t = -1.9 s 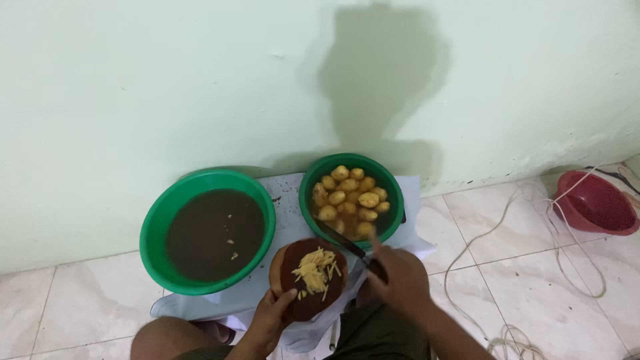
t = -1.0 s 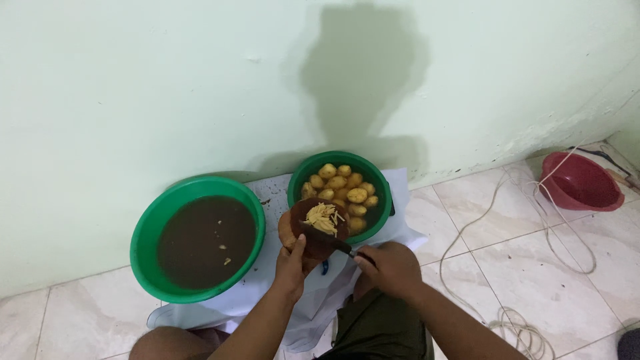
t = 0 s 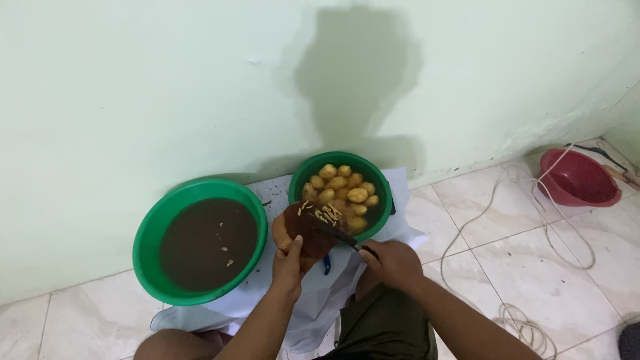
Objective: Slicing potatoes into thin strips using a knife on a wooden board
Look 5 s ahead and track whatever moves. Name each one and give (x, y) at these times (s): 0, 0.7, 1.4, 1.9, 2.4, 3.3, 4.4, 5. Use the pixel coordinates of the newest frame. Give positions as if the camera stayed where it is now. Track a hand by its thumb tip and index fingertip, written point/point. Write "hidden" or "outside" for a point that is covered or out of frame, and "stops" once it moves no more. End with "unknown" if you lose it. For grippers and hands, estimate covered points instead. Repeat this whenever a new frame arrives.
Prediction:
round wooden cutting board: (307, 232) (306, 236) (312, 238) (312, 243) (308, 253) (312, 260) (295, 278) (297, 264)
large kitchen knife: (338, 234) (338, 236) (337, 230) (347, 217) (351, 230) (366, 225) (384, 212) (387, 208)
pile of thin potato strips: (326, 214) (348, 213) stops
left hand: (297, 239)/(299, 238) (297, 243)/(296, 246) (302, 245)/(302, 248) (302, 253)/(301, 253) (296, 265)/(295, 264) (298, 274)/(299, 273) (277, 294)/(259, 292) (350, 231)/(344, 227)
right hand: (363, 253)/(365, 248) (355, 248)/(358, 246) (355, 242)/(357, 244) (362, 231)/(363, 230) (368, 248)/(373, 246) (379, 243)/(382, 246) (399, 234)/(392, 246) (404, 233)/(394, 241)

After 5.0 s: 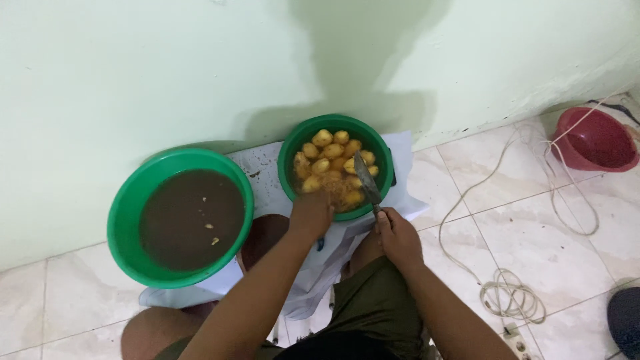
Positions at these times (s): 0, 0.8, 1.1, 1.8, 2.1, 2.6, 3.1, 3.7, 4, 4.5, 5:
large kitchen knife: (369, 185) (369, 186) (366, 186) (368, 187) (348, 218) (299, 252) (297, 259) (293, 259) (293, 260) (292, 263) (289, 257)
peeled potato: hidden hidden (298, 204) (281, 249) stops
left hand: (331, 206)/(326, 201) (322, 185)/(322, 179) (299, 205)/(296, 195) (288, 257)/(276, 243) (283, 259)/(271, 245) stops
right hand: (385, 213)/(375, 219) (385, 211)/(378, 215) (382, 213)/(377, 217) (385, 212)/(378, 205) (357, 232)/(345, 237) (315, 266)/(317, 281) (311, 276)/(309, 290) (308, 279)/(309, 292) (306, 278)/(309, 294) stops

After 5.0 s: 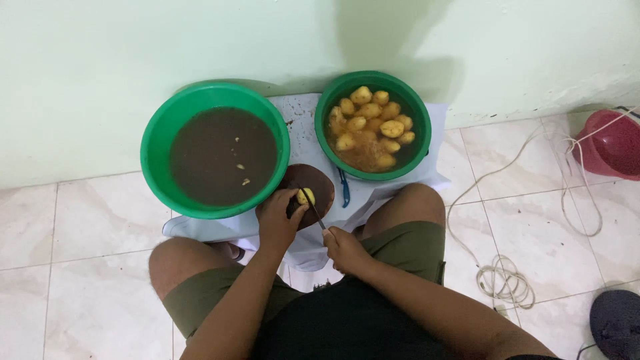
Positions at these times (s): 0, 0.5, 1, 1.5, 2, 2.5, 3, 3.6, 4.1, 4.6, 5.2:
large kitchen knife: (314, 209) (346, 204) (381, 188) (381, 190) (343, 216) (320, 202) stops
peeled potato half: hidden hidden (332, 175) (356, 160) stops
left hand: (307, 206)/(297, 191) (314, 212)/(310, 188) (331, 172)/(324, 176) (335, 190)/(331, 175) (314, 212)/(303, 192) (312, 213)/(304, 196) (315, 207)/(308, 192) stops
right hand: (326, 234)/(328, 250) (362, 223)/(356, 240) (391, 206)/(379, 221) (389, 208)/(377, 222) (352, 233)/(352, 241) (342, 234)/(330, 211) stops

